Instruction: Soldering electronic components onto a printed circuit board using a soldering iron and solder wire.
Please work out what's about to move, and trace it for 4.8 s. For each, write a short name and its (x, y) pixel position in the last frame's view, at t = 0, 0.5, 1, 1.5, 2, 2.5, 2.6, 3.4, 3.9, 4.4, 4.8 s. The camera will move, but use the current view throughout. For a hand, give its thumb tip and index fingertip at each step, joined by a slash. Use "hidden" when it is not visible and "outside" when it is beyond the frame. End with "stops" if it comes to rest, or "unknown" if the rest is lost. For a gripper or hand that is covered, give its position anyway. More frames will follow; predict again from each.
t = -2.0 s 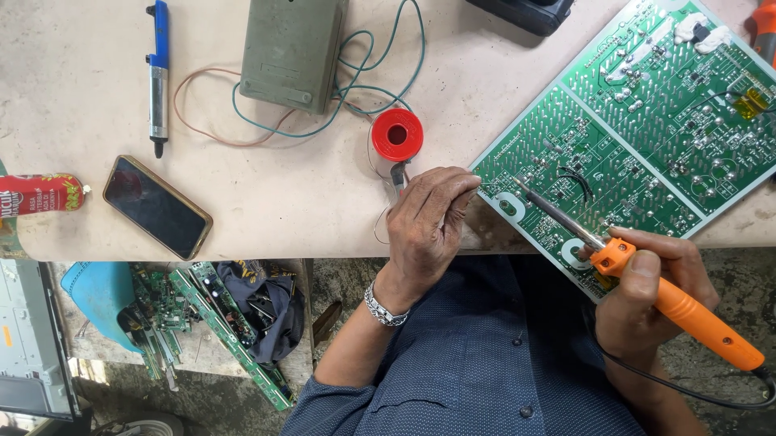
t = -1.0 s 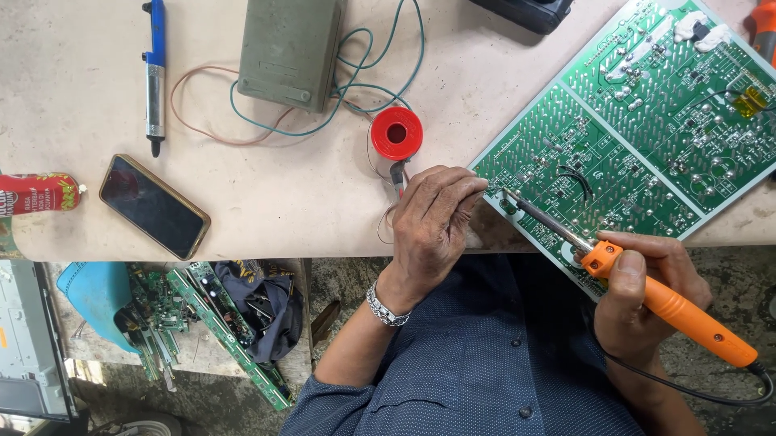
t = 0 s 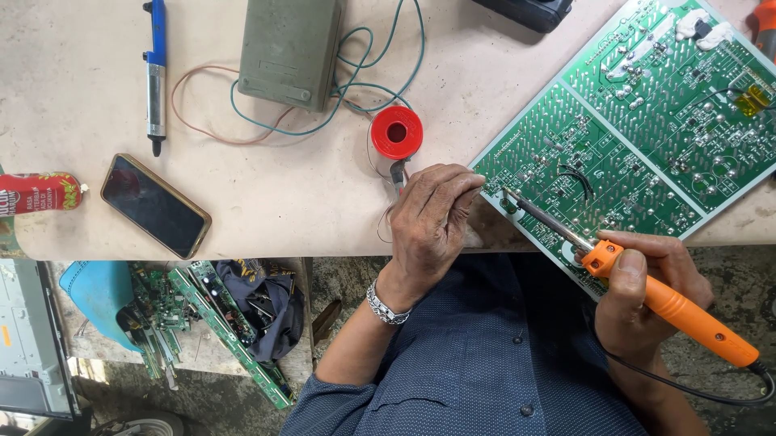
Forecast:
left hand: (477, 187)/(479, 177) (486, 186)/(488, 177) (487, 187)/(488, 176) (487, 187)/(490, 178) (488, 187)/(491, 178) (485, 186)/(487, 177) (486, 186)/(488, 179) (483, 186)/(486, 176) (491, 184)/(492, 174) (494, 181)/(495, 173) (487, 179)/(491, 170)

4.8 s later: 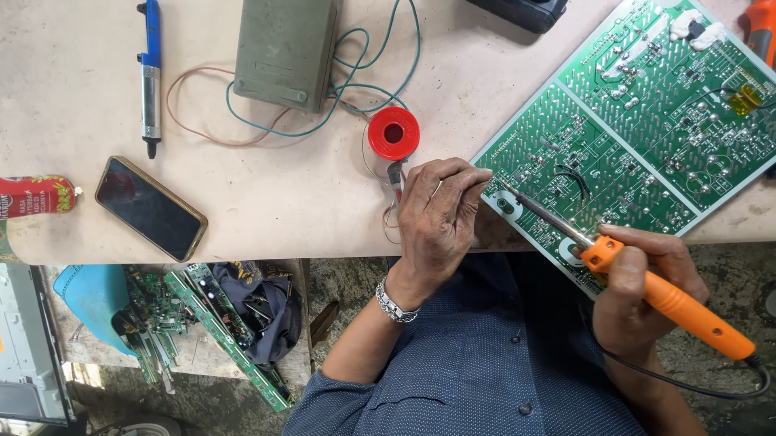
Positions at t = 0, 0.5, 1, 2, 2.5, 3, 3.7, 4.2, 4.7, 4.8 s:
orange soldering iron: (620, 264) (609, 260) (602, 262) (605, 262) (730, 300) outside outside outside (763, 193) (763, 207)
large green circuit board: (626, 147) (626, 147) (626, 147) (626, 147) (626, 147) (638, 162) (632, 156) (635, 153) (597, 163) (597, 166)
piece of solder wire: (495, 179) (494, 177) (488, 178) (477, 178) hidden hidden (502, 176) (492, 176) hidden hidden
left hand: (483, 180)/(487, 170) (485, 178)/(487, 169) (487, 177)/(489, 168) (466, 182)/(469, 169) (451, 190)/(451, 177) (504, 173)/(516, 162) (484, 184)/(490, 169) (473, 185)/(476, 171) (455, 152)/(461, 139) (455, 153)/(460, 138)
right hand: (629, 251)/(614, 234) (623, 247)/(609, 228) (611, 249)/(603, 230) (617, 247)/(605, 230) (774, 343)/(741, 271) outside outside outside outside/(770, 193) outside

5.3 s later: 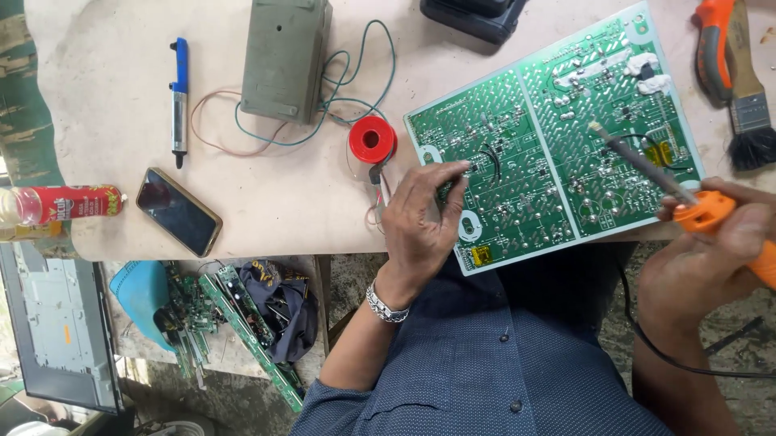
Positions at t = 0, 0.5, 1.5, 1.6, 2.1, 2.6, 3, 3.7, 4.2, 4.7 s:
orange soldering iron: (715, 218) (653, 245) (651, 243) (645, 244) (636, 245) (629, 242) (622, 241) stops
left hand: (464, 181)/(463, 165) (486, 182)/(494, 162) (472, 179)/(496, 162) (463, 183)/(494, 155) (491, 176)/(480, 159) (490, 179)/(477, 169) (495, 180)/(486, 175) stops
right hand: (754, 220)/(725, 192) (669, 232)/(649, 215) (667, 229)/(647, 210) (657, 233)/(642, 214) (645, 229)/(628, 215) (636, 227)/(614, 217) (629, 226)/(605, 217) (623, 222)/(599, 220) stops

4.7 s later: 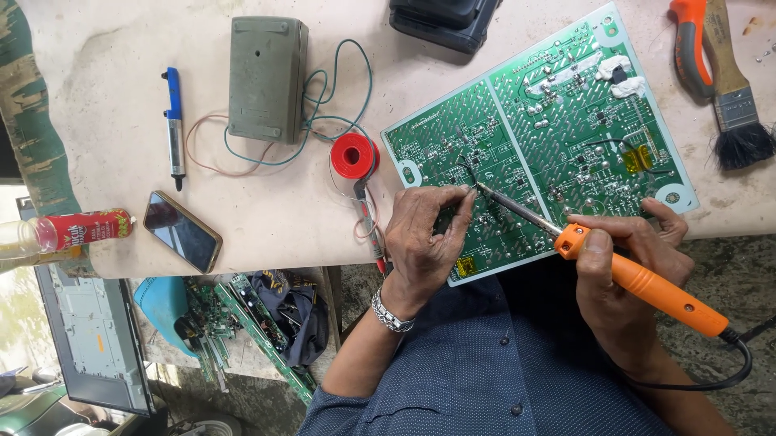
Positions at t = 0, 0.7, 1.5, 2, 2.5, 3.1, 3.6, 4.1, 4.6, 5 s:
orange soldering iron: (594, 253) (625, 256) (663, 259) outside outside (741, 313) (764, 293) (649, 292) (662, 288) (633, 254)
large green circuit board: (523, 162) (523, 162) (523, 162) (530, 162) (512, 156) (477, 155) stops
piece of solder wire: (474, 188) hidden hidden hidden hidden hidden hidden (452, 250) (540, 289) (360, 230)
left hand: (471, 194)/(462, 191) (450, 189)/(451, 172) (463, 188)/(478, 166) (488, 165)/(481, 147) (460, 252)/(473, 216) (370, 278)/(400, 301) unknown
right hand: (601, 232)/(578, 234) (639, 242)/(617, 220) (685, 247)/(653, 221) outside outside (773, 366)/(763, 282) (715, 292)/(658, 309) (544, 321)/(591, 309) (561, 305)/(602, 303) (531, 277)/(585, 255)

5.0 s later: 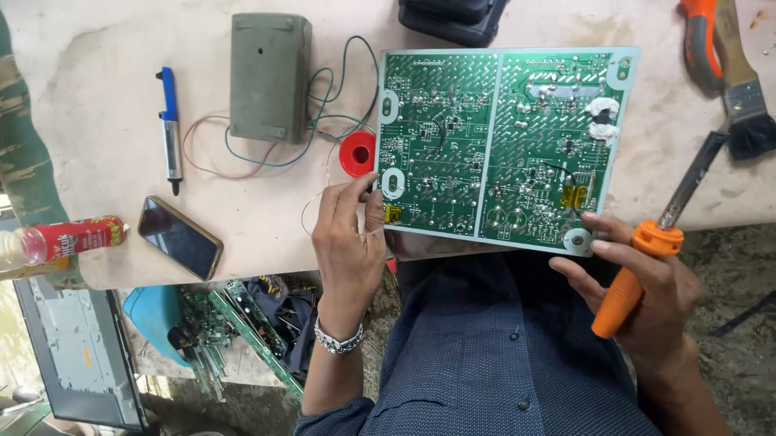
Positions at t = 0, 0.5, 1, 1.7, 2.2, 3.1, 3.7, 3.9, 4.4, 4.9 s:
orange soldering iron: (656, 242) (663, 246) (709, 240) (664, 250) (672, 240) (720, 227) (722, 272) (727, 261) (739, 262) (714, 263)
large green circuit board: (490, 145) (491, 146) (507, 148) (515, 153) (526, 163) (544, 184) (564, 173) (569, 170) (580, 169) (579, 165)
piece of solder wire: (376, 226) (376, 218) (392, 239) hidden hidden (416, 282) (472, 299) (493, 296) hidden hidden
left hand: (378, 197)/(378, 176) (384, 195)/(372, 173) (412, 213)/(392, 197) (397, 148)/(396, 126) (402, 139)/(404, 115) (444, 260)/(425, 248) (496, 281)/(471, 278) (514, 287)/(485, 283) (492, 247)/(480, 235) (418, 144)/(417, 112)
right hand: (550, 270)/(608, 244) (559, 267)/(613, 244) (604, 250)/(652, 235) (572, 255)/(609, 250) (604, 243)/(612, 237) (615, 244)/(663, 222) (611, 311)/(660, 260) (618, 302)/(656, 249) (635, 299)/(674, 244) (696, 351)/(676, 258)

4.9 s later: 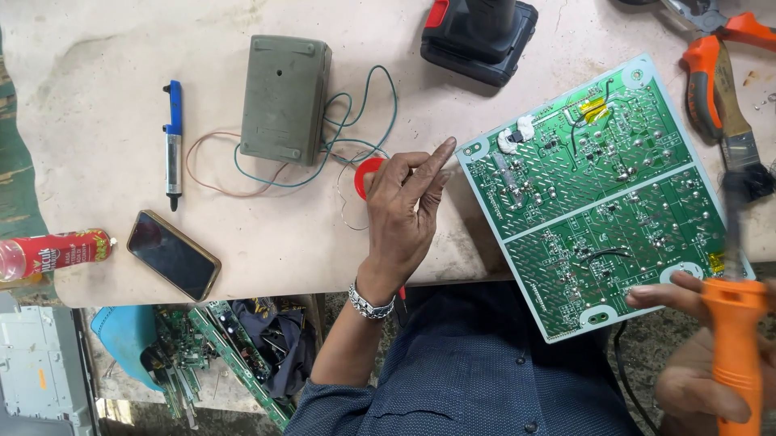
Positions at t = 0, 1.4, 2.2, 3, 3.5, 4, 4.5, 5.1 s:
orange soldering iron: (736, 305) (607, 238) (601, 235) (603, 237) (602, 235) (683, 233) (755, 231) (726, 161)
large green circuit board: (598, 202) (598, 202) (598, 202) (598, 202) (598, 202) (586, 198) (576, 223) (563, 217)
left hand: (446, 174)/(450, 144) (457, 160)/(460, 155) (457, 160)/(460, 156) (459, 161)/(461, 157) (459, 160)/(462, 155) (449, 161)/(455, 157) (445, 234)/(443, 223) (422, 274)/(425, 268)
right hand: (727, 393)/(693, 297) (605, 229)/(592, 207) stops

